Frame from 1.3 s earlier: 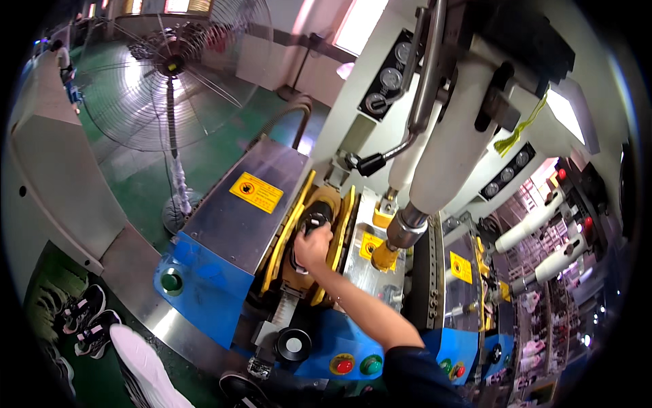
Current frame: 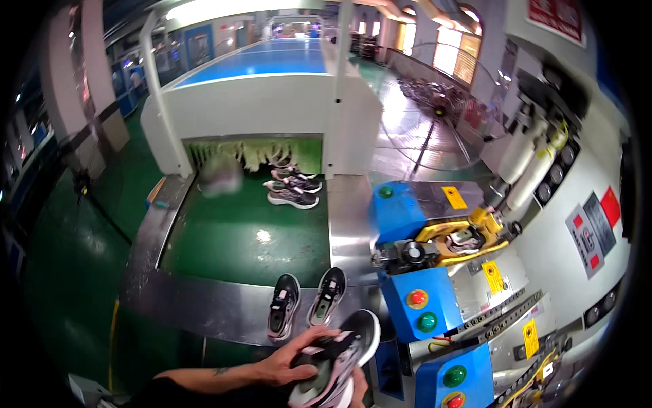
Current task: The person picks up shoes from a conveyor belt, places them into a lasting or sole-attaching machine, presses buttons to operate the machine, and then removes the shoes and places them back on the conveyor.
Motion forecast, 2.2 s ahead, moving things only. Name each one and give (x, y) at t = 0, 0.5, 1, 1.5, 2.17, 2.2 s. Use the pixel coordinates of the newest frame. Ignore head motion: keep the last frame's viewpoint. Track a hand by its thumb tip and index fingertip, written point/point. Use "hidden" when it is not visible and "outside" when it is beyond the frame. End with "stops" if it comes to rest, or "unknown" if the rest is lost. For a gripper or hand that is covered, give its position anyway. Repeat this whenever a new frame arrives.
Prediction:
black and pink sneaker with white sole: (336, 362) (212, 302) (220, 329) hidden hidden hidden
black and pink sneaker with white sole: (283, 307) (266, 294) (236, 376) hidden hidden hidden
left hand: (317, 368)/(332, 330) (200, 274)/(207, 278) (212, 279)/(224, 291) unknown
right hand: (334, 369)/(328, 355) (269, 331)/(298, 327) (231, 381)/(254, 385) unknown

